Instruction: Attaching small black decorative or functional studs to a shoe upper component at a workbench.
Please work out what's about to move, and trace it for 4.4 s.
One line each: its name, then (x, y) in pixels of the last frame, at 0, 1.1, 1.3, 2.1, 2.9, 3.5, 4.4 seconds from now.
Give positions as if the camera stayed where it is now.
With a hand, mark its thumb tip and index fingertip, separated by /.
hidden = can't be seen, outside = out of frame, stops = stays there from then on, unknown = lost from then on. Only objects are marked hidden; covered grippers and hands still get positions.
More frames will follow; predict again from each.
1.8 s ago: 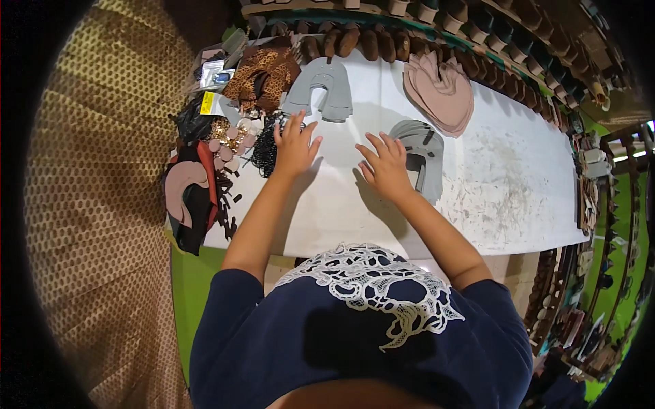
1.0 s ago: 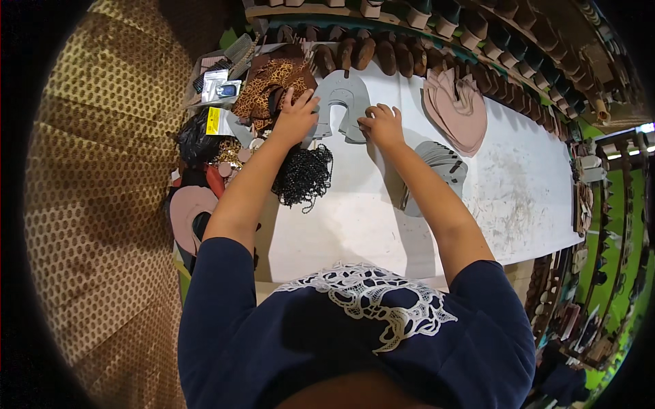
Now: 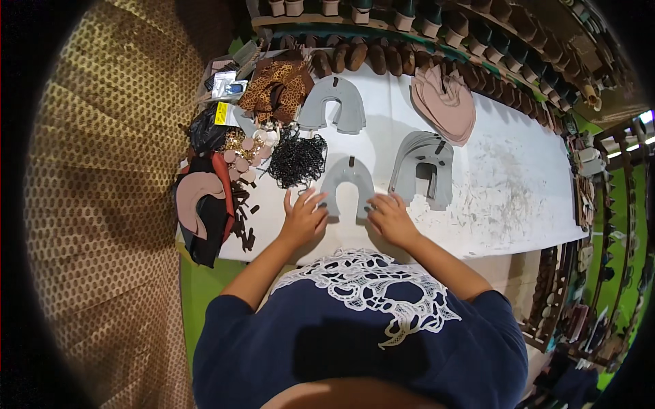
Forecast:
small black strip stud: hidden hidden hidden hidden (260, 227) (320, 218) (354, 200)
left hand: (325, 218)/(323, 214) (340, 213)/(328, 193) (340, 214)/(329, 195) (298, 239)/(299, 232) (258, 235)/(254, 227) (316, 220)/(315, 218) (347, 198)/(344, 195)
right hand: (372, 220)/(374, 215) (356, 224)/(357, 199) (357, 224)/(358, 200) (316, 221)/(312, 206) (271, 226)/(269, 221) (324, 224)/(325, 221) (358, 204)/(360, 202)

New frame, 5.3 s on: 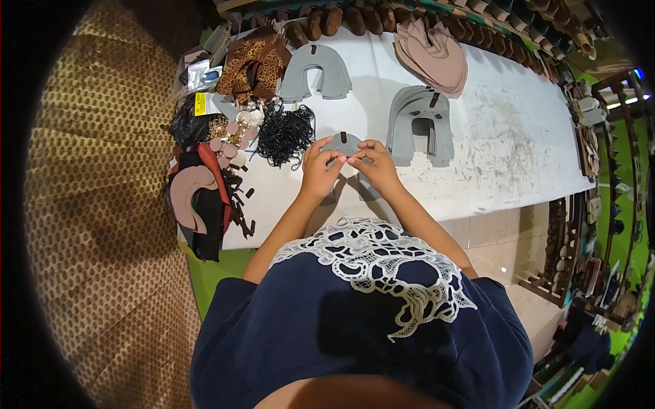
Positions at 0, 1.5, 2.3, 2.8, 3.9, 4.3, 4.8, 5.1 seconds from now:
grey U-shaped shoe upper: (344, 144) (344, 144) (345, 146) (347, 148) (359, 155) (358, 154) stops
small black strip stud: (347, 157) (348, 171) (355, 150) (354, 150) hidden hidden (358, 154) (358, 154)
left hand: (344, 160)/(340, 156) (345, 174)/(341, 169) (341, 156)/(334, 140) (342, 153)/(333, 142) (357, 169)/(354, 159) (349, 152)/(346, 149) (345, 149)/(343, 148) (342, 148)/(339, 147)
right hand: (348, 163)/(352, 157) (353, 175)/(353, 169) (359, 160)/(358, 154) (360, 162)/(358, 155) (359, 181)/(367, 165) (358, 180)/(366, 166) (359, 182)/(363, 159) (359, 182)/(363, 159)

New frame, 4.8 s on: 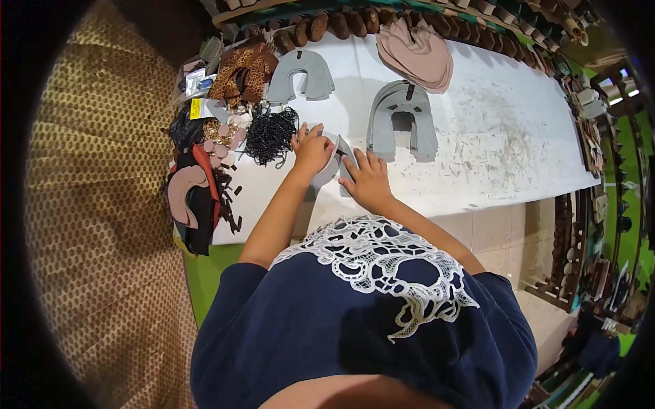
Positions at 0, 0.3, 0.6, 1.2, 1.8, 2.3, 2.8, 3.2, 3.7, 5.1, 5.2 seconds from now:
grey U-shaped shoe upper: (340, 150) (339, 150) (337, 149) (328, 147) (328, 147) (322, 146) stops
left hand: (332, 149)/(329, 148) (329, 148)/(326, 148) (325, 147)/(323, 147) (317, 144)/(312, 146) (322, 141)/(316, 141) (322, 161)/(318, 143) (325, 164)/(321, 147) (315, 161)/(300, 146) (307, 161)/(297, 167) (266, 203)/(261, 191) (244, 211)/(242, 202)
right hand: (343, 180)/(347, 157) (343, 180)/(347, 157) (342, 179)/(344, 156) (342, 178)/(340, 154) (341, 178)/(338, 154) (342, 179)/(342, 153) (343, 179)/(340, 154) (342, 178)/(338, 152) (346, 178)/(345, 154) (285, 194)/(279, 184) (264, 210)/(257, 204)

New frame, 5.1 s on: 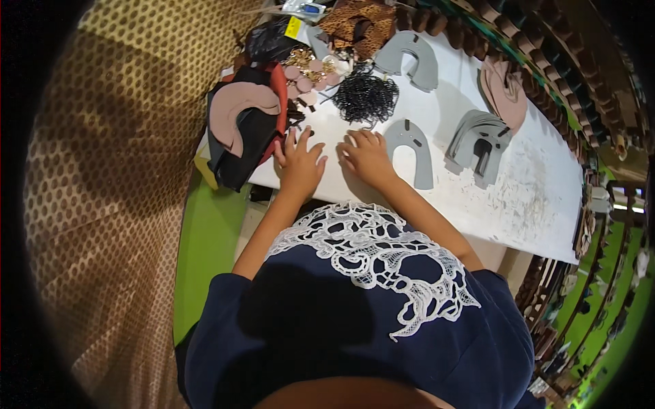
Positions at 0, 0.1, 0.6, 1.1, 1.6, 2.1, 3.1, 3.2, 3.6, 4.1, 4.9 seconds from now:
grey U-shaped shoe upper: (406, 135) (406, 135) (406, 135) (406, 135) (406, 135) (406, 135) (398, 134) (396, 134) (399, 133) (402, 142) (394, 140)
small black strip stud: hidden hidden (297, 168) (335, 157) (382, 154) (389, 141) (390, 141) (390, 141) hidden hidden hidden
left hand: (325, 160)/(323, 146) (295, 160)/(297, 149) (290, 168)/(289, 158) (330, 160)/(328, 156) (374, 153)/(370, 152) (384, 144)/(380, 142) (384, 148)/(385, 144) (384, 150)/(387, 143) (386, 154)/(390, 140) (386, 163)/(385, 144) (387, 163)/(385, 137)
right hand: (348, 160)/(345, 147) (318, 166)/(313, 157) (308, 168)/(302, 156) (338, 161)/(339, 157) (390, 154)/(391, 150) (408, 152)/(408, 144) (392, 144)/(400, 138) (389, 142)/(400, 136) (390, 135)/(398, 138) (391, 133)/(391, 137) (397, 138)/(396, 138)

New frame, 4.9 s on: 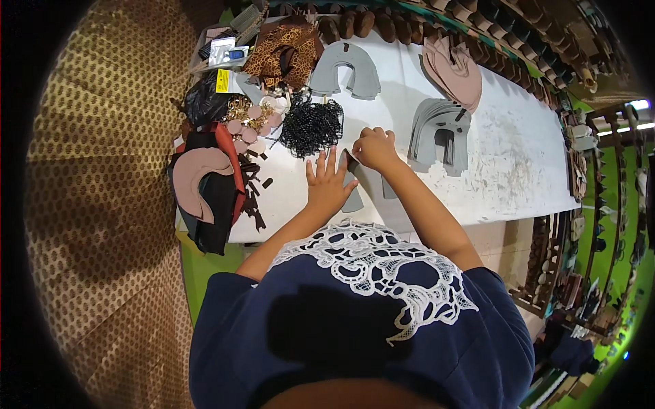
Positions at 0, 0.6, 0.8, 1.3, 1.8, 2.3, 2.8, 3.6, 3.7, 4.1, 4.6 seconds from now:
grey U-shaped shoe upper: (354, 158) (355, 160) (359, 158) (359, 151) (362, 150) (364, 151) (364, 152) (363, 152) (362, 152) (366, 150) (368, 151)
left hand: (355, 182)/(346, 157) (355, 181)/(342, 153) (354, 183)/(346, 158) (354, 183)/(351, 161) (352, 180)/(341, 156) (351, 143)/(346, 143) (353, 151)/(356, 146) (351, 140)/(351, 141) (351, 140)/(351, 140) (363, 153)/(352, 145) (357, 151)/(355, 137)
right hand: (358, 153)/(358, 154) (361, 149)/(363, 148) (354, 144)/(363, 146) (355, 157)/(363, 147) (379, 163)/(379, 156) (373, 171)/(377, 158) (372, 170)/(375, 158) stops

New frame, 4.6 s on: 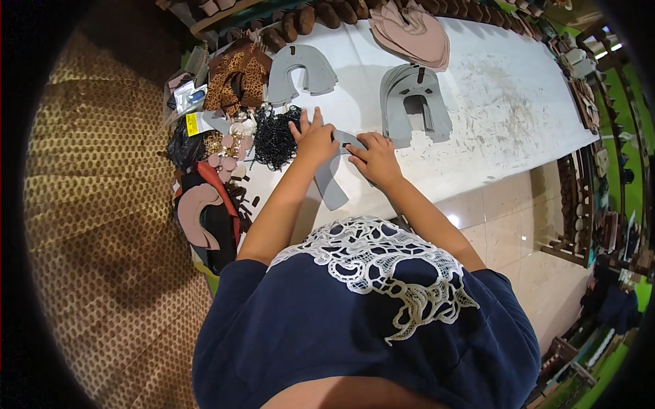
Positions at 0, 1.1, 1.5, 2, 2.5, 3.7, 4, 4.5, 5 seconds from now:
grey U-shaped shoe upper: (342, 143) (333, 143) (337, 145) (421, 130) (414, 83) stops
small black strip stud: (347, 145) (347, 143) (351, 142) (432, 133) hidden hidden (428, 93) hidden hidden
small black strip stud: hidden (326, 154) (328, 155) (402, 135) hidden hidden (404, 94) hidden hidden
left hand: (335, 145)/(329, 132) (324, 163)/(314, 150) (320, 157)/(315, 157) (389, 133)/(383, 132) (387, 102)/(381, 85) (376, 123)/(369, 100) (309, 118)/(303, 105) (274, 104)/(276, 100) (274, 94)/(274, 93)
right hand: (352, 161)/(349, 150) (351, 143)/(354, 130) (363, 139)/(364, 135) (442, 131)/(446, 129) (427, 99)/(434, 81) (403, 117)/(402, 93) (358, 125)/(350, 110) (329, 95)/(325, 86) (328, 90)/(326, 84)

